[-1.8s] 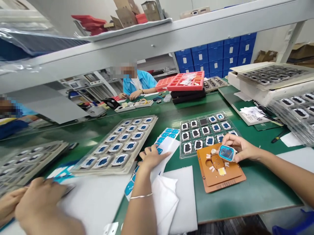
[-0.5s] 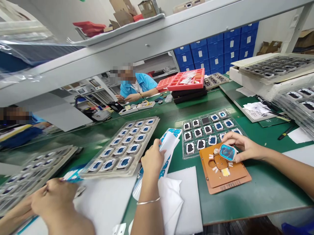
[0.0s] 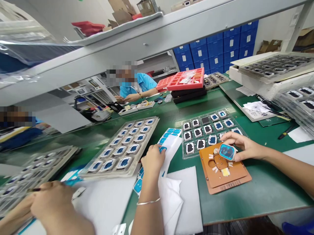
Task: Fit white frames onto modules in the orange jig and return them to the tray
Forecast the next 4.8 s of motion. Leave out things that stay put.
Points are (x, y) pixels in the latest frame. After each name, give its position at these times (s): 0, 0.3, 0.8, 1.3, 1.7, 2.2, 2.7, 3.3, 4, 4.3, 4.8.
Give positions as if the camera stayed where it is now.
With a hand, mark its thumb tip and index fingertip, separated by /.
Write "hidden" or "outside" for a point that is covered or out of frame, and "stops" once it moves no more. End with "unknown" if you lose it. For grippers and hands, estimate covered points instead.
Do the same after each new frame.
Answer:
white plastic frame: (227, 152) (227, 152) (227, 152) (227, 152) (227, 152) (231, 141) (230, 140) (233, 123) (205, 119) stops
white plastic frame: (198, 133) (198, 133) (198, 133) (198, 133) (198, 133) (198, 133) (198, 133) (198, 133) (198, 133) (208, 130) (215, 130)
white sheet of blue stickers: (164, 151) (164, 151) (165, 149) (165, 149) (165, 149) (157, 158) stops
left hand: (162, 149)/(161, 147) (168, 151)/(160, 146) (167, 150)/(161, 146) (169, 147)/(162, 146) (165, 142)/(160, 138) (221, 166)/(223, 159) (223, 181)/(226, 164) (223, 181)/(223, 167) (220, 178)/(224, 166) (220, 177)/(224, 166) (219, 175)/(223, 165)
right hand: (232, 162)/(220, 142) (232, 162)/(220, 142) (232, 162)/(220, 141) (232, 161)/(220, 141) (232, 162)/(220, 141) (235, 146)/(222, 132) (234, 146)/(221, 132) (235, 122)/(230, 122) (204, 123)/(202, 117) (207, 137)/(204, 132) (215, 130)/(212, 129)

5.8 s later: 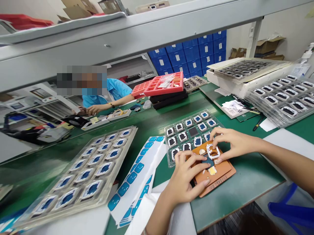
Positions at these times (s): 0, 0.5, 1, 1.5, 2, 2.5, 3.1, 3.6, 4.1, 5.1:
white plastic frame: (213, 151) (211, 154) (209, 155) (211, 155) (208, 159) (207, 159) (206, 159) (210, 158) (209, 155) (204, 153)
blue adhesive film: (209, 163) (209, 163) (209, 163) (209, 161) (207, 161) (207, 161) (207, 162) (207, 159) (207, 155) (209, 150)
left hand: (207, 180)/(210, 167) (207, 176)/(210, 167) (208, 176)/(210, 168) (205, 172)/(207, 166) (207, 169)/(198, 151) (208, 168)/(201, 155) (207, 169)/(200, 156) (209, 177)/(205, 149) (208, 176)/(202, 147) (155, 159)/(146, 153)
right hand: (216, 163)/(214, 151) (216, 160)/(211, 153) (217, 157)/(208, 154) (216, 159)/(208, 154) (212, 166)/(206, 159) (211, 169)/(205, 160) (212, 168)/(207, 161) (213, 167)/(207, 156) (213, 165)/(203, 147) (211, 157)/(207, 143)

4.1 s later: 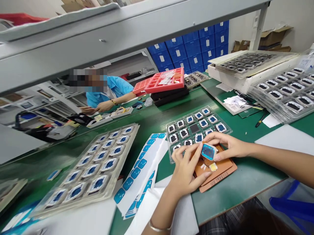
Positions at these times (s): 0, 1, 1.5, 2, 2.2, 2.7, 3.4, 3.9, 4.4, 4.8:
white plastic frame: (209, 152) (210, 146) (209, 147) (209, 148) (209, 148) (209, 148) (209, 148) (209, 149) (209, 149) (209, 141)
blue adhesive film: (208, 152) (209, 146) (209, 147) (208, 148) (208, 148) (208, 148) (208, 148) (208, 149) (208, 149) (209, 141)
white sheet of blue stickers: (142, 169) (141, 167) (149, 162) (149, 161) (150, 161) (146, 160) (147, 159) (147, 159) (150, 161) (143, 166)
left hand: (209, 172)/(203, 144) (157, 155)/(148, 150) (154, 162)/(141, 157) (153, 161)/(146, 158) (153, 161)/(146, 159) (149, 156)/(144, 153) (149, 155)/(143, 154) (152, 154)/(141, 154) (143, 151)/(143, 153) (179, 158)/(176, 151)
right hand: (214, 162)/(204, 144) (212, 154)/(208, 140) (212, 154)/(207, 140) (211, 156)/(206, 142) (212, 156)/(206, 142) (212, 157)/(206, 142) (212, 156)/(206, 142) (212, 157)/(206, 142) (212, 157)/(206, 142) (213, 148)/(208, 136)

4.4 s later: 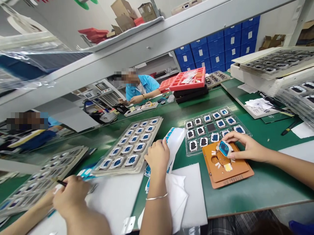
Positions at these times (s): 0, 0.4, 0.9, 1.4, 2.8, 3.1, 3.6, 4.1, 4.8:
white plastic frame: (225, 149) (226, 141) (230, 132) (230, 132) (230, 133) (231, 131) (212, 124) (211, 125) (210, 127)
white plastic frame: (200, 131) (200, 131) (200, 131) (200, 131) (200, 131) (200, 131) (200, 131) (200, 131) (208, 129)
blue adhesive film: (224, 149) (226, 141) (230, 132) (229, 132) (230, 133) (231, 131) (212, 124) hidden hidden
blue adhesive film: hidden (199, 147) (222, 157) (218, 150) (224, 157) (224, 158) (225, 156) (223, 159) (224, 159)
white sheet of blue stickers: (169, 150) (164, 154) stops
left hand: (165, 140)/(164, 142) (196, 151)/(193, 145) (215, 153)/(216, 153) (213, 151)/(207, 150) (222, 172)/(227, 161) (220, 173)/(228, 160) (222, 176)/(226, 161) (224, 179)/(226, 162) (224, 179)/(226, 161)
right hand: (227, 157)/(222, 142) (230, 148)/(225, 136) (233, 134)/(227, 128) (234, 135)/(228, 128) (233, 136)/(227, 129) (234, 135)/(228, 126) (212, 130)/(209, 122) (204, 133)/(200, 130) (207, 131)/(206, 128)

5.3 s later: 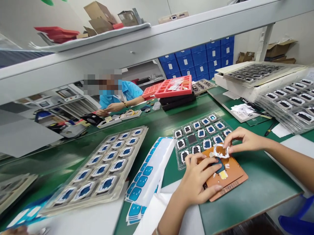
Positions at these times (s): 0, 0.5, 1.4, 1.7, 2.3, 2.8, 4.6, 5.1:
white plastic frame: (221, 151) (224, 157) (224, 158) (219, 162) (217, 162) (218, 162) (225, 153) (226, 151)
blue adhesive film: (219, 166) (220, 166) (218, 165) (218, 163) (217, 164) (217, 163) (226, 150) (227, 148)
white sheet of blue stickers: (151, 170) (151, 170) (151, 170) (151, 170) (151, 170) (151, 170) (151, 170) (153, 163)
left hand: (222, 188)/(222, 167) (222, 186)/(220, 168) (216, 171)/(214, 162) (219, 172)/(212, 155) (218, 171)/(212, 157) (217, 174)/(214, 157) (173, 157)/(162, 150) (160, 162)/(151, 160)
right hand: (228, 154)/(224, 150) (228, 168)/(223, 159) (229, 167)/(223, 157) (224, 169)/(220, 162) (223, 169)/(219, 163) (222, 169)/(218, 161) (229, 156)/(221, 143) unknown

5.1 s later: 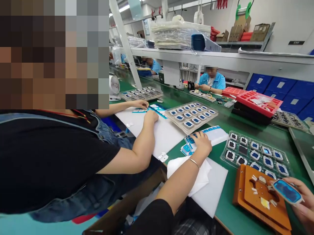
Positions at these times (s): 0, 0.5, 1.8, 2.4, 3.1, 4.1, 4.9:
white plastic frame: (282, 190) (285, 189) (281, 188) (287, 190) (291, 187) (292, 190) (292, 191)
blue adhesive film: (281, 190) (285, 189) (281, 188) (287, 189) (291, 187) (292, 189) (292, 190)
blue adhesive film: hidden hidden (239, 147) (260, 186) (254, 183) stops
left hand: (209, 141)/(205, 134) (210, 139)/(206, 132) (238, 145)/(236, 146) (265, 195)/(263, 189) (258, 195)/(258, 187) (255, 204)/(261, 192) (257, 204)/(260, 194)

